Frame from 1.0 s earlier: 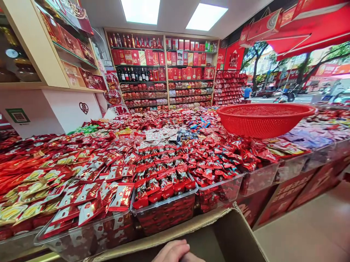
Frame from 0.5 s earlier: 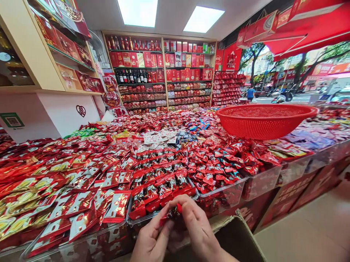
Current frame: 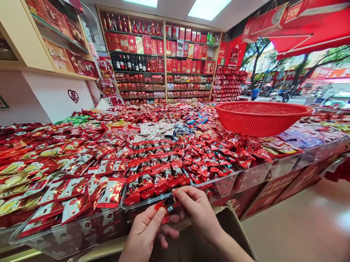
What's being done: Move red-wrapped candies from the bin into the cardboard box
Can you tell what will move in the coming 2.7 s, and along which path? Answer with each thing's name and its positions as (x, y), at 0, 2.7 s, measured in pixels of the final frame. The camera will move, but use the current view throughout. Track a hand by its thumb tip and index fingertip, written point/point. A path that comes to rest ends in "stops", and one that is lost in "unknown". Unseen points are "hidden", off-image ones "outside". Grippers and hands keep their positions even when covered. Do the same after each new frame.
right hand: (176, 191)/(174, 199) (163, 142)/(166, 142)

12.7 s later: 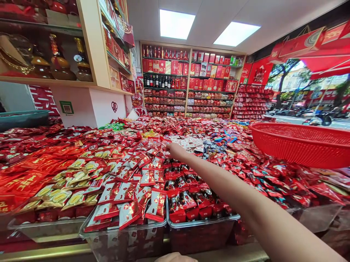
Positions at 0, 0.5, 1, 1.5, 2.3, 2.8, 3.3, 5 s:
red and black wrapped candy: hidden hidden hidden (213, 255) (224, 247) (228, 242) (235, 253) hidden

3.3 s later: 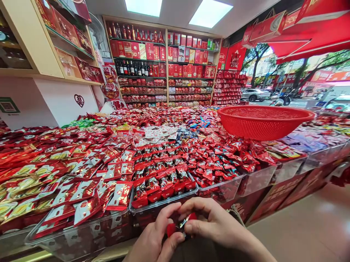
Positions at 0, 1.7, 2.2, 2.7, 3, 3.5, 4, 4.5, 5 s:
red and black wrapped candy: hidden hidden hidden (168, 230) (169, 216) (174, 217) (174, 229) (180, 217) (177, 214)
left hand: (180, 232)/(179, 206) (177, 229)/(183, 227) (180, 230)/(186, 229) (166, 231)/(182, 225) (176, 226)/(171, 196) (176, 224)/(178, 201) (169, 219)/(171, 209) (174, 219)/(168, 202) (159, 213)/(160, 203)
right hand: (183, 228)/(179, 220) (174, 192)/(176, 192) unknown

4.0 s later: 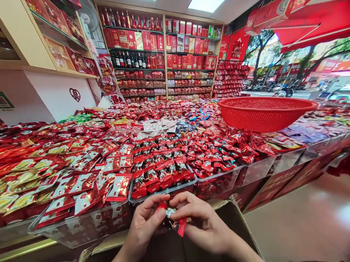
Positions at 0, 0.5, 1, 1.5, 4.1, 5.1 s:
red and black wrapped candy: (171, 218) (178, 207) (175, 204) (176, 142) hidden hidden
left hand: (167, 209)/(169, 200) (171, 209)/(166, 193) (157, 204)/(158, 194) (175, 221)/(183, 216) (173, 230)/(182, 213) (179, 216)/(178, 226)
right hand: (180, 228)/(174, 214) (183, 201)/(183, 207) (184, 203)/(187, 207) (178, 139)/(179, 141) unknown

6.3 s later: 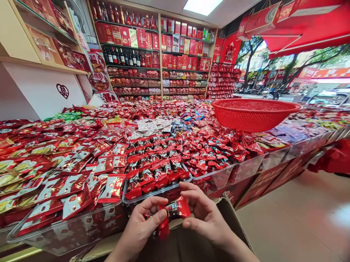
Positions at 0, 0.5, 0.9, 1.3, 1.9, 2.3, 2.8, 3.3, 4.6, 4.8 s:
red and black wrapped candy: (175, 210) (171, 146) (161, 142) (160, 142) (160, 144) hidden hidden hidden hidden hidden
red and black wrapped candy: (161, 231) (161, 231) (160, 228) (160, 229) (159, 222) (167, 215) (174, 215) (173, 218) hidden hidden
left hand: (167, 209)/(168, 204) (170, 208)/(172, 206) (170, 208)/(171, 206) (171, 208)/(171, 207) (168, 217)/(168, 205) (171, 216)/(163, 201) (169, 209)/(171, 224) (166, 212)/(176, 214) (173, 213)/(183, 222) (175, 214)/(181, 225)
right hand: (184, 219)/(184, 193) (175, 144)/(171, 143) (160, 139)/(161, 140) (158, 139)/(161, 140) (163, 142)/(163, 143) (175, 203)/(175, 209) (179, 194)/(185, 210) (181, 204)/(185, 214) (168, 165)/(168, 166) (155, 146)/(153, 147)

